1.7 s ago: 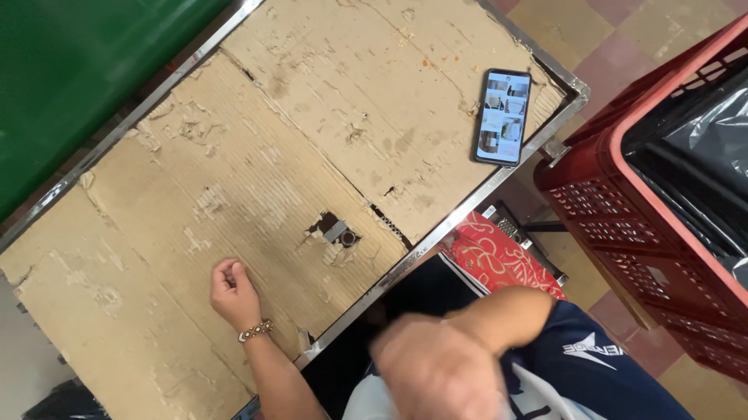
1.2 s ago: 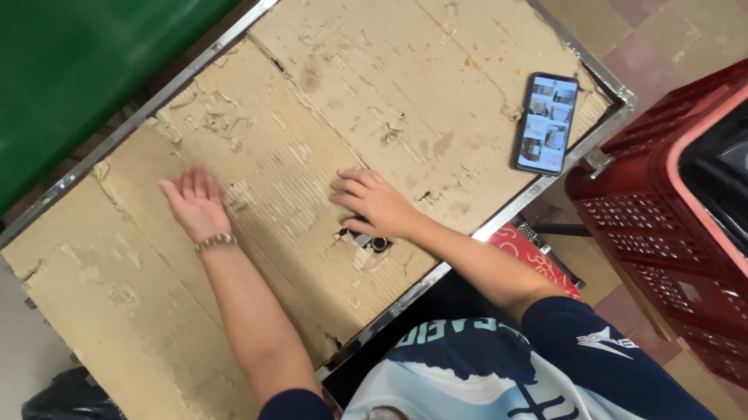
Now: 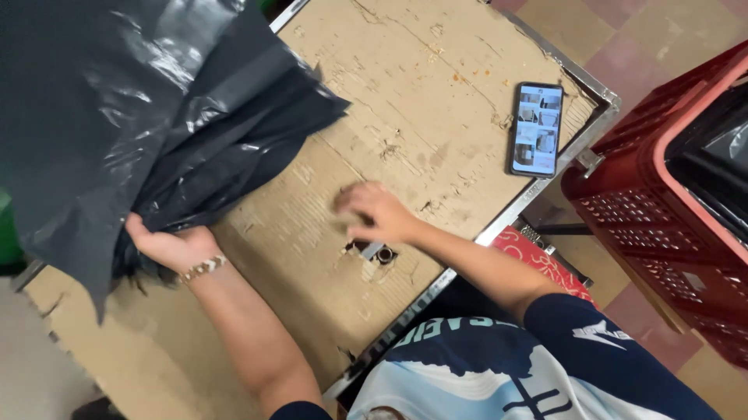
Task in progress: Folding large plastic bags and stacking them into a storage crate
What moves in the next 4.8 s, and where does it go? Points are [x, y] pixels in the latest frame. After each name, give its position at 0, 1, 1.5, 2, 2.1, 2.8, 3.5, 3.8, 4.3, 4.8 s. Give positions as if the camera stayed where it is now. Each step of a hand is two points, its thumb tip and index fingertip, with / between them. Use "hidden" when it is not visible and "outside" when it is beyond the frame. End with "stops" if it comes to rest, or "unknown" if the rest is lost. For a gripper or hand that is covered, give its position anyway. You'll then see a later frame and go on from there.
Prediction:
large black plastic bag: [146, 111] [317, 283] [311, 283] [271, 283] [238, 249] [239, 221] [272, 232] [279, 223] [285, 217] [284, 213]
left hand: [133, 215]/[132, 189] outside outside outside outside [182, 389]/[190, 392] [292, 341]/[243, 332] [263, 264]/[219, 248] [252, 196]/[224, 179] [246, 187]/[221, 175]
right hand: [347, 236]/[336, 217] [435, 181]/[437, 180] [473, 204]/[467, 174] [414, 38]/[432, 60] [371, 7]/[394, 34] [411, 164]/[421, 168] [379, 266]/[373, 225] [309, 221]/[296, 190] [274, 75]/[284, 29] [274, 72]/[296, 31]

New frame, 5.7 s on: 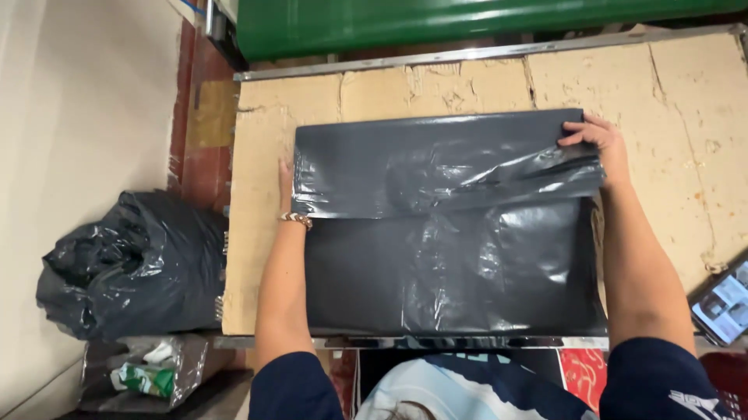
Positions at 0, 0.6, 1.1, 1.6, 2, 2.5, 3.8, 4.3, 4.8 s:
large black plastic bag: [446, 222] [447, 229] [446, 227] [466, 257] [456, 256] [463, 250] [499, 241] [509, 248] [545, 290]
left hand: [317, 160]/[314, 147] [390, 156]/[382, 126] [315, 132]/[312, 132] [298, 281]/[301, 291] [334, 311]/[333, 295] [378, 265]/[353, 239] [402, 230]/[404, 238] [440, 228]/[421, 228] [519, 273]/[514, 260]
right hand: [564, 154]/[562, 139] [484, 157]/[493, 124] [563, 111]/[564, 105] [607, 269]/[618, 280] [547, 315]/[556, 284] [504, 257]/[535, 226] [485, 300]/[475, 316] [514, 323]/[513, 314] [565, 334]/[604, 299]

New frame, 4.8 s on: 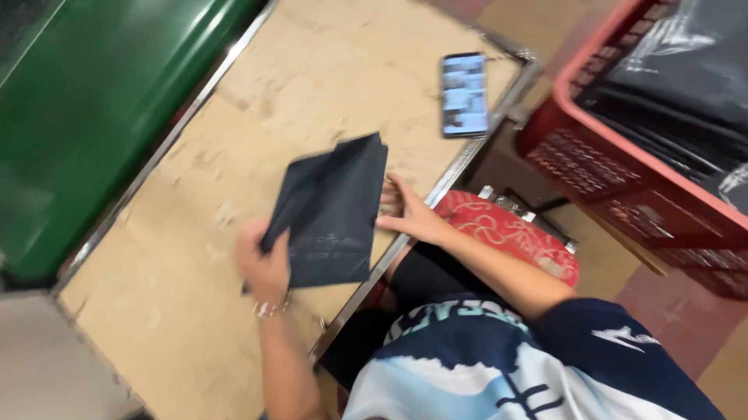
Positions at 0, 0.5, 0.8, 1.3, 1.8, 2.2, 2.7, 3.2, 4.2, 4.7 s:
large black plastic bag: [327, 216] [687, 140] outside outside outside outside outside [745, 192] stops
left hand: [287, 228]/[269, 225] [553, 189]/[549, 153] outside [737, 214]/[740, 192] [729, 219]/[733, 199] [730, 220]/[728, 200] [713, 219]/[724, 195] [312, 219]/[308, 214] [270, 250]/[271, 252] [271, 251]/[272, 252]
right hand: [369, 227]/[380, 179] outside outside outside outside outside outside unknown

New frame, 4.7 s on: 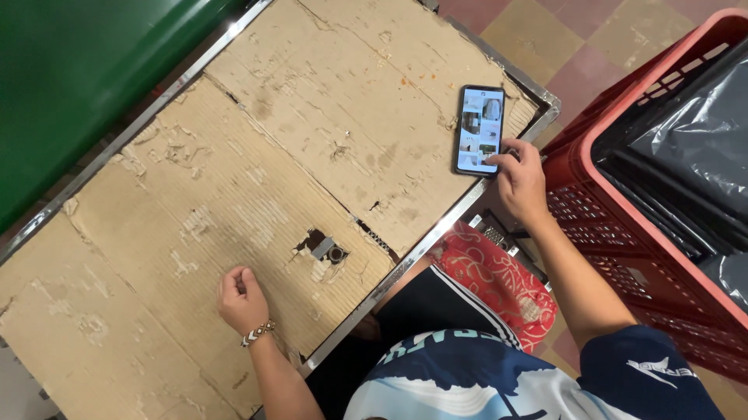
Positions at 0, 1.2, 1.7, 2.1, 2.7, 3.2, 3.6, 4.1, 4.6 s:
large black plastic bag: hidden hidden hidden hidden [61, 26] [86, 112] [34, 227] [202, 258] [228, 289]
left hand: [245, 270]/[246, 272] [244, 270]/[246, 272] [244, 269]/[245, 271] [184, 220]/[185, 218] [58, 169]/[106, 153] [71, 200]/[81, 176] outside outside outside
right hand: [509, 169]/[490, 161] [510, 163]/[500, 151] [495, 167]/[475, 164] [487, 162]/[470, 156] [362, 260]/[352, 260] [344, 261]/[333, 262] [285, 170]/[253, 186] [363, 226]/[364, 218] [382, 248]/[383, 249]

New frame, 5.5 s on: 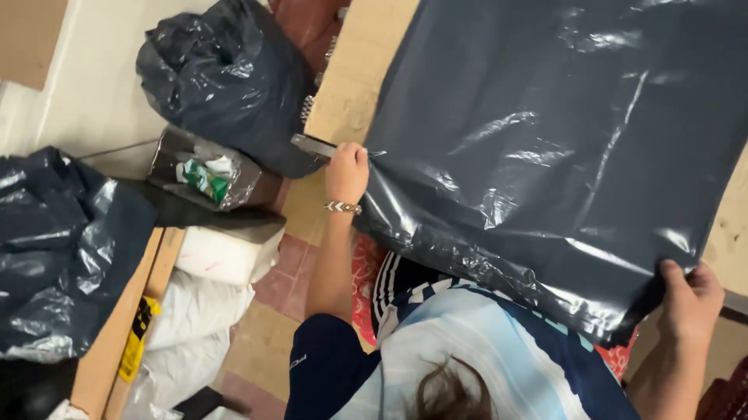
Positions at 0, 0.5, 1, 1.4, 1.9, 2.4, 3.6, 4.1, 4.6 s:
large black plastic bag: [549, 134] [578, 132] [640, 33] [615, 7] [561, 95] [539, 121] [534, 137] [540, 143] [550, 118]
left hand: [363, 149]/[361, 157] [342, 175]/[342, 179] outside [403, 77]/[396, 88] [381, 153]/[362, 148] [601, 98]/[615, 52] [401, 51]/[411, 13] [535, 60]/[541, 19] outside
right hand: [669, 260]/[675, 263] outside unknown

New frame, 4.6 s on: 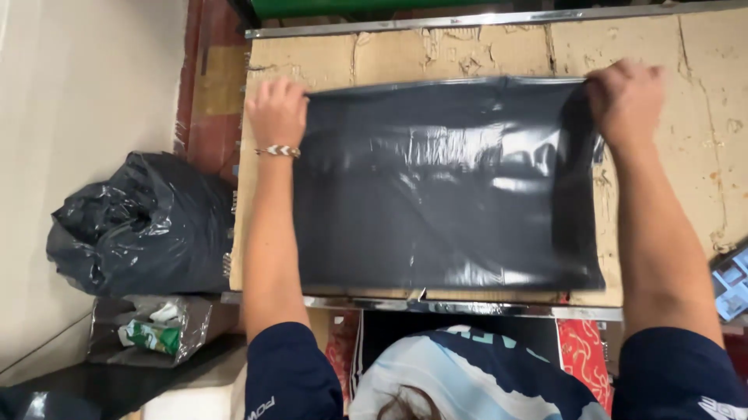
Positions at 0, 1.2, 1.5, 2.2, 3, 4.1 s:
large black plastic bag: [444, 187] [440, 215] [438, 210] [437, 204] [495, 208] [524, 227]
left hand: [304, 102]/[302, 95] [393, 237]/[372, 203] [425, 195]/[409, 160] [352, 269]/[346, 248] [421, 205]/[411, 207] [515, 204]/[512, 188]
right hand: [589, 80]/[589, 79] [472, 231]/[493, 190] [445, 191]/[460, 161] [428, 255]/[441, 207] [518, 249]/[487, 254] [550, 256]/[614, 237]

